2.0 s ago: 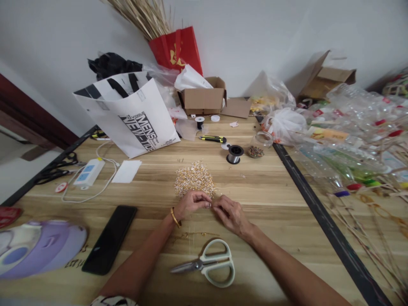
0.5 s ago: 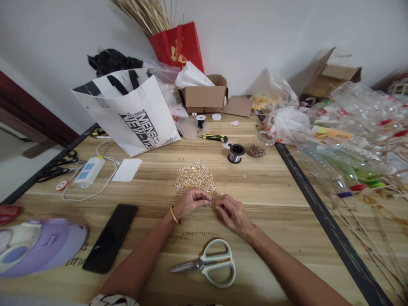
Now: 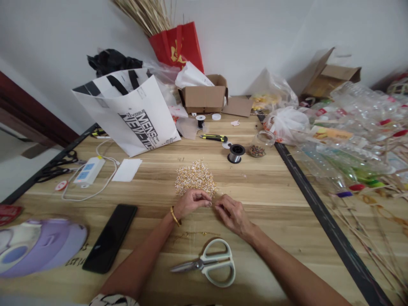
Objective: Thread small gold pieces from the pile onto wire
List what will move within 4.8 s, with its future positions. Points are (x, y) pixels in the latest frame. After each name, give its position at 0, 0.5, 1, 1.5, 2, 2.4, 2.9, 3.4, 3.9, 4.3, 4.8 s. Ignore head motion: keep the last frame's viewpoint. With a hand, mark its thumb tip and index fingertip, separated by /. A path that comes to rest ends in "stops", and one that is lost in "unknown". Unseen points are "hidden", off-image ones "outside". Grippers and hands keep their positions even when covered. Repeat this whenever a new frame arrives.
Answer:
thin wire with small bead loop: (211, 203) (212, 204) (212, 205) (212, 205) (211, 206) (212, 206) (211, 205) (210, 204) (211, 210) stops
left hand: (212, 205)/(211, 202) (213, 206)/(212, 203) (214, 207)/(212, 203) (213, 206)/(211, 204) (214, 208)/(212, 205) (214, 206)/(212, 206) (213, 201)/(209, 202) (211, 196)/(208, 201) (215, 202)/(211, 205) (216, 205)/(212, 209) (216, 213)/(212, 207)

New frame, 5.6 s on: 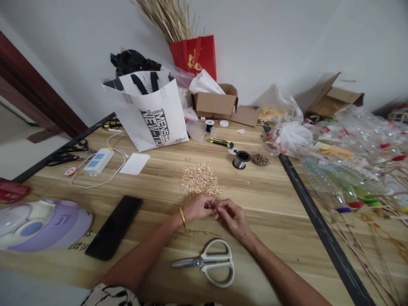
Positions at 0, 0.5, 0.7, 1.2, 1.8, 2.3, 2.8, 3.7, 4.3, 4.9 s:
left hand: (216, 213)/(214, 211) (211, 213)/(214, 213) (210, 214)/(212, 214) (212, 214)/(211, 210) (208, 212)/(207, 213) (212, 213)/(208, 213) (208, 210)/(207, 213) (210, 210)/(207, 213) (210, 209)/(209, 212) (208, 203)/(206, 206)
right hand: (219, 209)/(217, 212) (219, 209)/(216, 211) (217, 210)/(214, 212) (216, 212)/(212, 212) (214, 213)/(209, 212) (213, 213)/(209, 213) (212, 215)/(209, 212) (214, 214)/(210, 212) stops

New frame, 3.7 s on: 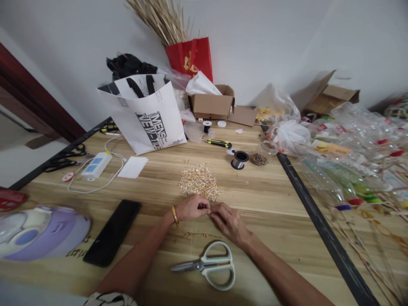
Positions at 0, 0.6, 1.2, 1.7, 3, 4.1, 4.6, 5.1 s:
left hand: (209, 212)/(206, 215) (209, 211)/(208, 214) (207, 205)/(205, 208) (200, 212)/(201, 214) (202, 198)/(202, 201) (196, 186)/(196, 188) (194, 195)/(194, 196) (197, 204)/(197, 207)
right hand: (213, 216)/(209, 214) (214, 214)/(209, 215) (212, 214)/(207, 213) (209, 214)/(202, 211) (213, 207)/(210, 207) stops

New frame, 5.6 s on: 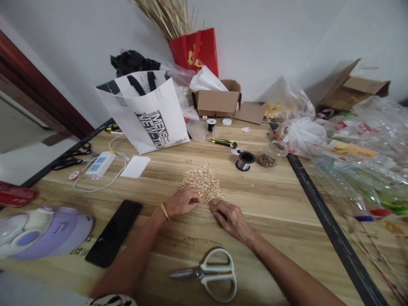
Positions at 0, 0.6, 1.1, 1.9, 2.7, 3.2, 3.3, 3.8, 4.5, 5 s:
left hand: (199, 203)/(199, 207) (201, 204)/(201, 205) (199, 207)/(201, 208) (199, 212)/(200, 214) (204, 203)/(200, 203) (205, 223)/(208, 225) (205, 225)/(207, 227) (210, 221)/(211, 223) (203, 193)/(207, 194) (201, 193)/(203, 196)

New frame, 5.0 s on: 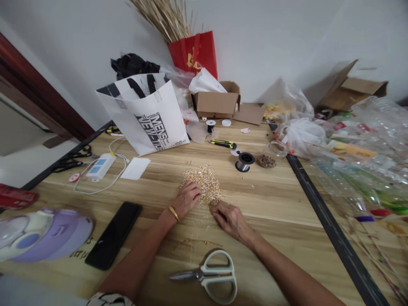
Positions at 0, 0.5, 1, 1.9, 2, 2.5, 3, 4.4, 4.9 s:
left hand: (201, 194)/(202, 197) (205, 194)/(210, 193) (189, 186)/(190, 187) (196, 196)/(196, 198) (196, 196)/(195, 199) (194, 191)/(195, 192) (198, 196)/(198, 198) (184, 198)/(185, 200) (186, 192)/(185, 195)

